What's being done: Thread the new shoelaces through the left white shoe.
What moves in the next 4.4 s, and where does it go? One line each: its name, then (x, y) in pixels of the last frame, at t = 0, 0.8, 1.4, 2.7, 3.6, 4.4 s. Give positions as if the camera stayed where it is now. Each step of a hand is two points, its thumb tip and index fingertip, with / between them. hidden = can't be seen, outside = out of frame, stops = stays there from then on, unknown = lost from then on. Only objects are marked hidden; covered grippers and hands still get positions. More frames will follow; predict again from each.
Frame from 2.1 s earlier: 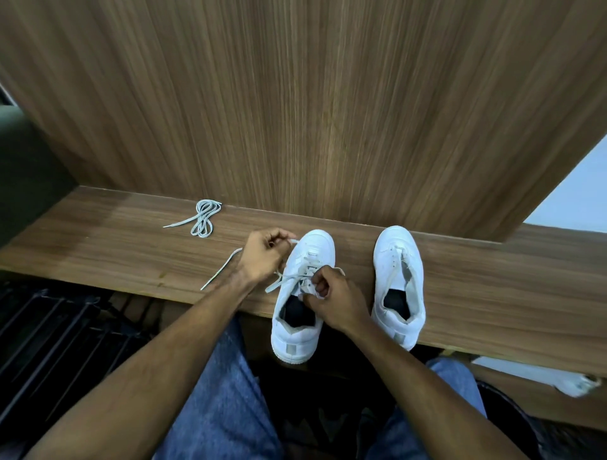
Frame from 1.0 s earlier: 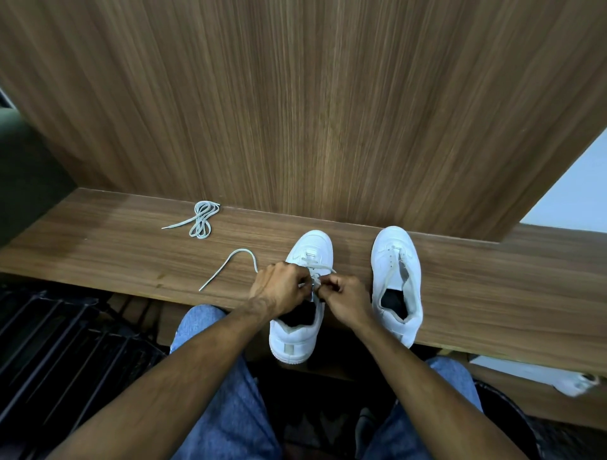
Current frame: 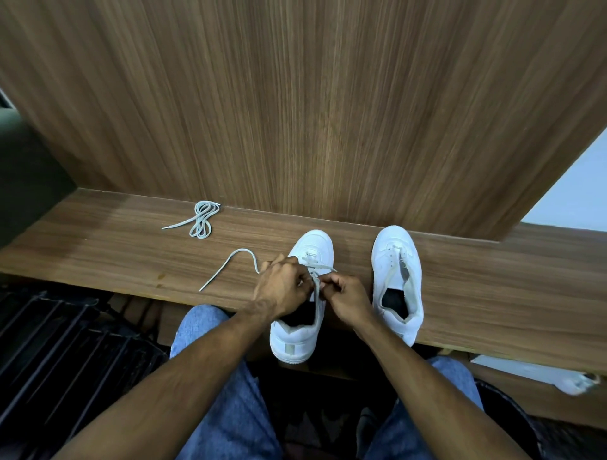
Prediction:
left hand: (311, 278)/(308, 281) (310, 283)/(308, 284) (312, 275)/(310, 273) (299, 285)/(293, 290) (302, 287)/(301, 287) (280, 274)/(280, 283)
right hand: (321, 287)/(310, 286) (323, 287)/(319, 289) (325, 286)/(312, 284) (386, 219)/(382, 212) (359, 272)/(352, 248) (340, 281)/(327, 275)

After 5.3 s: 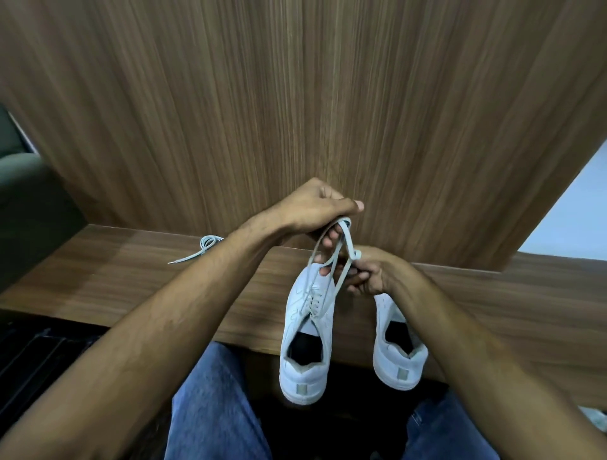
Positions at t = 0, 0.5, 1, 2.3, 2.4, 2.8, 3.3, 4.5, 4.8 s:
white shoelace: (332, 261) (323, 240) (332, 241) (325, 260) (322, 267) (319, 294) (321, 305) (322, 293) (327, 299)
left hand: (365, 203)/(344, 229) (334, 174)/(337, 180) (335, 150)/(344, 148) (254, 222)/(249, 230) (241, 219)/(236, 228) (234, 253)/(232, 257) (304, 309)/(315, 305) (300, 253)/(305, 249) (305, 275)/(298, 264)
right hand: (325, 257)/(324, 274) (342, 240)/(335, 239) (341, 232)/(325, 230) (373, 247)/(380, 265) (380, 254)/(384, 268) (384, 278)/(390, 274) (338, 313)/(339, 319) (343, 261)/(342, 271) (352, 257)/(348, 265)

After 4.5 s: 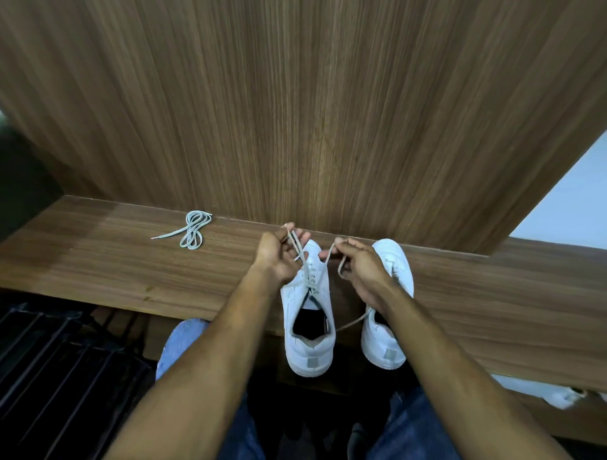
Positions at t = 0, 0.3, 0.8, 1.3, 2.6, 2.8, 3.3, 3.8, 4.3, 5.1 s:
white shoelace: (312, 272) (319, 279) (326, 270) (316, 277) (312, 284) (314, 287) (312, 288) (311, 287) (313, 289) (308, 294)
left hand: (291, 231)/(296, 227) (295, 254)/(289, 243) (341, 289)/(336, 262) (317, 263)/(326, 288) (312, 251)/(312, 269) (312, 281)/(306, 285) (308, 285)/(308, 283) (305, 282)/(306, 278) (315, 285)/(304, 288) (281, 284)/(282, 292)
right hand: (335, 241)/(334, 251) (344, 237)/(340, 245) (342, 225)/(341, 231) (329, 278)/(316, 268) (309, 284)/(311, 295) (312, 281)/(312, 292) (311, 282)/(314, 284) (314, 290)/(314, 291) (318, 290)/(315, 288) (350, 301)/(347, 296)

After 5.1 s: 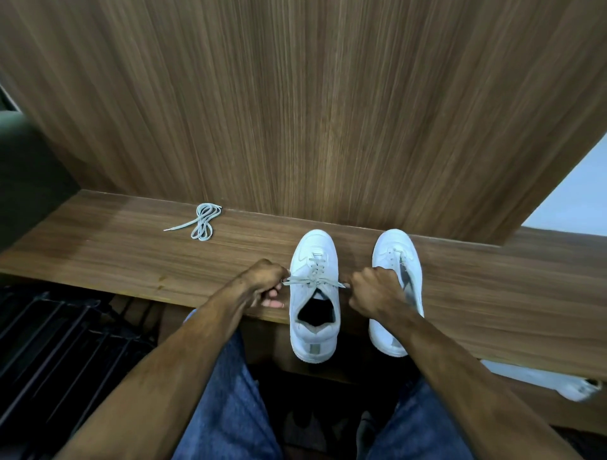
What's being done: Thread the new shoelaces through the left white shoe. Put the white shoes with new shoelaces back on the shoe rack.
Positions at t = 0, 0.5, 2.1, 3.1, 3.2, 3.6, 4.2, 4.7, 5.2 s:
white sneaker: (314, 296) (314, 296) (271, 257) (261, 258) (250, 257) (243, 250) stops
white sneaker: (396, 291) (396, 291) (396, 291) (389, 292) (379, 292) (350, 286) stops
white shoelace: (315, 280) (314, 279) (245, 232) stops
white shoelace: (203, 221) (203, 221) (230, 229) (304, 278) (297, 273) (301, 249) (377, 219) (394, 258) (406, 251)
left hand: (289, 273)/(291, 281) (315, 300)/(311, 287) (223, 241)/(217, 237) (288, 276)/(289, 257) (279, 272)/(279, 255) (284, 248)/(286, 248) (325, 214)/(328, 219) (362, 234)/(363, 241) (349, 248)/(353, 252)
right hand: (358, 290)/(355, 285) (323, 305)/(320, 273) (271, 254)/(279, 231) (366, 285)/(377, 255) (358, 284)/(369, 255) (323, 269)/(343, 247) (414, 229)/(407, 227) (376, 261)/(374, 233) (374, 269)/(376, 274)

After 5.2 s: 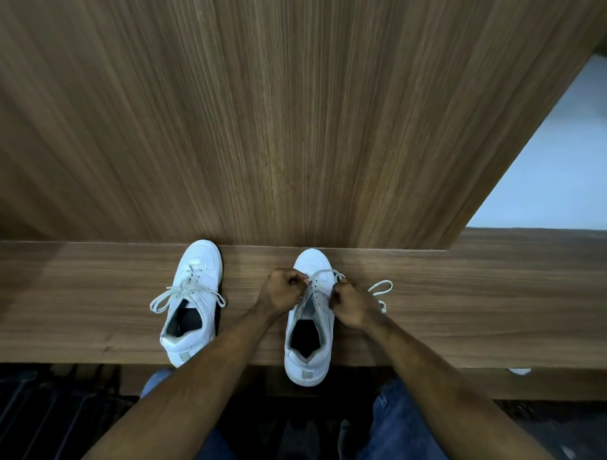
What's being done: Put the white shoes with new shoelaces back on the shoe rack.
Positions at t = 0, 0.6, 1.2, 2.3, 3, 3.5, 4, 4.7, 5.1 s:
white sneaker: (309, 317) (310, 314) (309, 316) (305, 348) stops
white shoelace: (356, 286) (365, 279) (367, 292) (366, 297) (368, 294) (366, 294) stops
left hand: (304, 281)/(309, 285) (320, 280)/(322, 284) (308, 297)/(312, 296) (302, 312)/(301, 306) (306, 313)/(307, 307) (302, 307)/(302, 306) (285, 304)/(288, 308) (287, 312)/(284, 322) (283, 312)/(285, 318)
right hand: (331, 298)/(333, 302) (331, 281)/(330, 284) (320, 301)/(315, 303) (319, 311)/(312, 308) (329, 304)/(324, 307) (318, 303)/(309, 303) (305, 306)/(300, 299) (299, 309)/(298, 309) (299, 306)/(307, 299)

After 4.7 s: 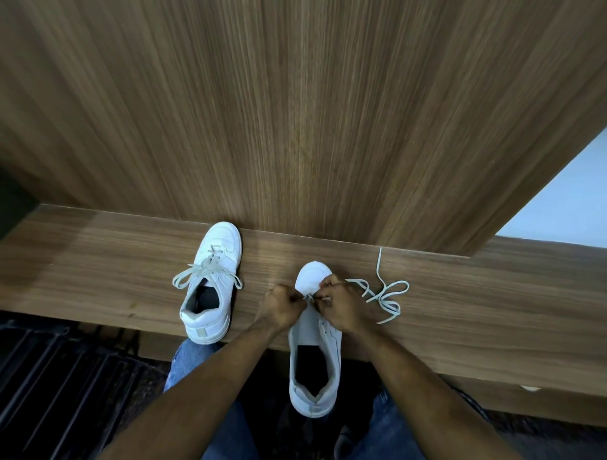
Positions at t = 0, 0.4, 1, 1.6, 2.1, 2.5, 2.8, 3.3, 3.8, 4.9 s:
white shoelace: (379, 295) (378, 296) (378, 296) (379, 298) (378, 299) (367, 295) (357, 294) (354, 297) (365, 327) (374, 295)
left hand: (301, 301)/(297, 311) (297, 301)/(298, 307) (299, 297)/(298, 303) (234, 235)/(241, 228) (308, 292)/(301, 303) (289, 241)/(291, 243) (280, 220)/(279, 224) (296, 297)/(294, 295) (296, 299)/(297, 298) (298, 302)/(297, 307)
right hand: (313, 300)/(311, 300) (313, 297)/(322, 292) (310, 298)/(309, 299) (310, 304)/(316, 291) (311, 308)/(315, 293) (313, 310)/(315, 293) (311, 311)/(315, 295) (326, 315)/(316, 295) (379, 325)/(371, 321) (399, 286)/(408, 263)

